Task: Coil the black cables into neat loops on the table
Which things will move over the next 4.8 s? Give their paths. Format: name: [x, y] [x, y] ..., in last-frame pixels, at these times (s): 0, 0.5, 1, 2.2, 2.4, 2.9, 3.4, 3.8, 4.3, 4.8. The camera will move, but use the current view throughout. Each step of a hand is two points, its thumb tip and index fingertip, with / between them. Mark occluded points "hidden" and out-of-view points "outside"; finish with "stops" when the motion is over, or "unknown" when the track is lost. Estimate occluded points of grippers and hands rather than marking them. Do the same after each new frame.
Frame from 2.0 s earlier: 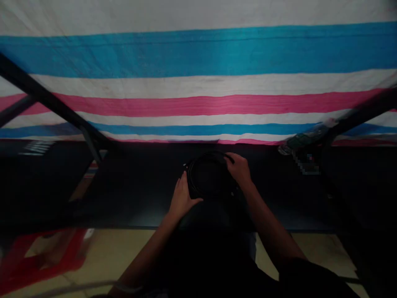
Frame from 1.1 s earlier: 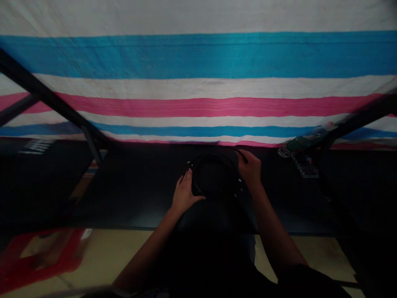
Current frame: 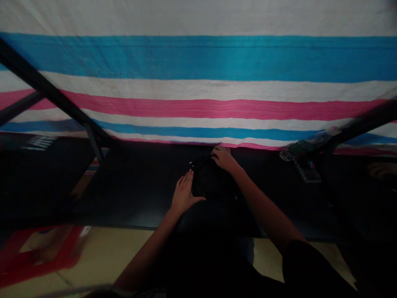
bundle of coiled black cables: [213, 178] [215, 175] [219, 175] [217, 175] [217, 175] [221, 176] [219, 176] [214, 177] [217, 179] [218, 180]
left hand: [205, 198]/[195, 171] [205, 198]/[195, 173] [205, 197]/[196, 173] [202, 195]/[195, 174] [203, 195]/[196, 174] [194, 180]/[201, 175] [196, 174]/[197, 171] [196, 194]/[192, 182] [195, 184]/[194, 181] [196, 175]/[195, 173]
right hand: [212, 157]/[210, 156] [226, 149]/[220, 145] [233, 151]/[227, 151] [228, 150]/[223, 148] [247, 141]/[240, 139] [229, 149]/[224, 146] [239, 166]/[239, 165] [232, 175]/[233, 179] [230, 178]/[228, 178] [233, 171]/[230, 174]

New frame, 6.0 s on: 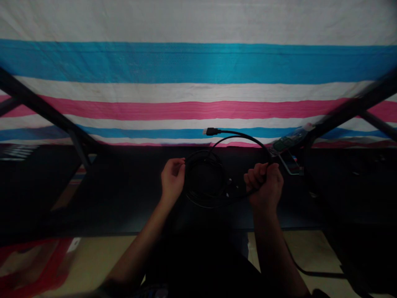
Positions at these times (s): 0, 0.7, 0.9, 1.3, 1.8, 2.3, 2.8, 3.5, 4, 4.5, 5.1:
black HDMI cable: [233, 166] [226, 172] [238, 166] [264, 161] [257, 161] [233, 172] [215, 180] [254, 164] [221, 173] [210, 177] [215, 171]
left hand: [184, 165]/[183, 163] [180, 171]/[176, 163] [179, 169]/[177, 163] [180, 168]/[178, 163] [185, 159]/[196, 163] [194, 170]/[197, 166] [185, 177]/[184, 169] [182, 168]/[181, 160] [181, 167]/[179, 160] [184, 170]/[184, 167] [194, 163]/[194, 156]
right hand: [274, 161]/[262, 176] [266, 164]/[255, 176] [286, 162]/[270, 175] [336, 160]/[306, 179] [314, 161]/[291, 177] [270, 165]/[260, 175] [242, 168]/[236, 170] [321, 166]/[291, 173] [258, 167]/[245, 173] [232, 176]/[229, 178] [240, 177]/[235, 174]

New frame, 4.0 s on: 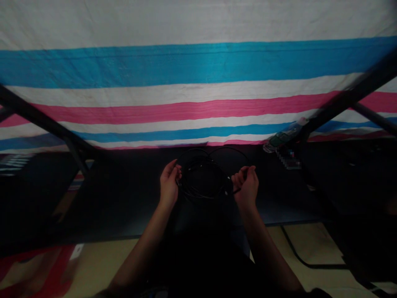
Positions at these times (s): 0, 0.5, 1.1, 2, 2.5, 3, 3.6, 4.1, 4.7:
black HDMI cable: [218, 172] [208, 177] [212, 170] [207, 171] [206, 173] [239, 172] [236, 165] [218, 169] [209, 171]
left hand: [178, 168]/[177, 161] [182, 171]/[182, 168] [191, 163]/[191, 156] [186, 165]/[185, 158] [185, 168]/[183, 162] [181, 167]/[178, 163] [185, 170]/[185, 162] [184, 161]/[182, 153] [178, 162]/[175, 154]
right hand: [254, 164]/[243, 170] [230, 174]/[227, 177] [238, 174]/[233, 172] [223, 174]/[220, 172] [206, 186]/[205, 193] [265, 174]/[252, 173] [267, 168]/[255, 170] [213, 179]/[209, 184] [244, 157]/[236, 158]

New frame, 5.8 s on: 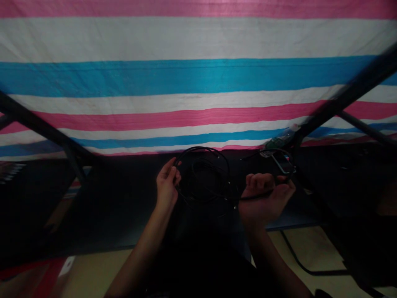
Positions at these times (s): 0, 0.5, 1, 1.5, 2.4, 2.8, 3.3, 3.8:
black HDMI cable: [220, 172] [221, 169] [211, 166] [209, 166] [236, 168] [255, 169] [236, 159] [178, 203]
left hand: [177, 167]/[174, 159] [176, 160]/[172, 153] [180, 161]/[177, 153] [183, 163]/[180, 154] [186, 169]/[181, 165] [185, 168]/[181, 164] [177, 164]/[174, 156] [154, 190]/[169, 185]
right hand: [287, 181]/[279, 180] [270, 212]/[262, 205] [244, 179]/[238, 178] [204, 170]/[200, 164] [296, 183]/[289, 187] [340, 169]/[325, 174] [307, 162]/[298, 168] [194, 179]/[189, 178]

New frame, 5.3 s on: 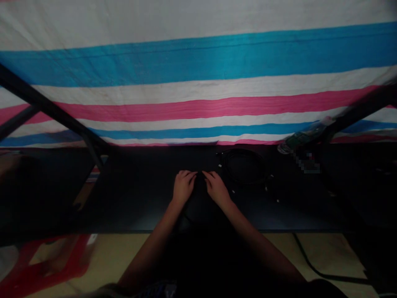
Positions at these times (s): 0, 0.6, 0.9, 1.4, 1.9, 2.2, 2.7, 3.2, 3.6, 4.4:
black HDMI cable: [200, 195] [210, 212] [214, 210] [220, 216] [228, 214] [228, 221] [229, 218] [225, 207] [223, 212] [220, 208]
left hand: [194, 176]/[197, 172] [168, 211]/[170, 213] [158, 198]/[163, 197] [148, 216]/[150, 215] [167, 203]/[171, 200] [181, 209]/[186, 208] [162, 206]/[168, 205] [164, 188]/[168, 185] [205, 197]/[201, 198] [195, 196]/[189, 199]
right hand: [206, 179]/[200, 172] [227, 203]/[221, 204] [233, 198]/[226, 198] [243, 200]/[236, 201] [228, 198]/[221, 194] [210, 205]/[202, 207] [224, 203]/[219, 206] [222, 190]/[224, 194] [216, 195]/[219, 197] [224, 193]/[227, 194]

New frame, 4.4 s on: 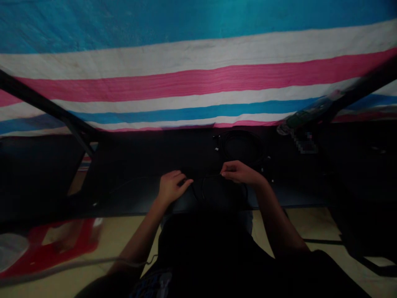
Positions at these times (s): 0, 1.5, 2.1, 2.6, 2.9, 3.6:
black HDMI cable: [217, 190] [228, 188] [225, 194] [225, 199] [214, 195] [212, 196]
left hand: [192, 180]/[186, 183] [177, 182]/[173, 189] [183, 196]/[175, 202] [210, 191]/[204, 196] [178, 204]/[168, 207] [186, 204]/[183, 212]
right hand: [221, 176]/[224, 177] [237, 176]/[235, 175] [237, 177]/[235, 177] [219, 182]/[219, 182] [238, 188]/[235, 189] [233, 190]/[236, 192]

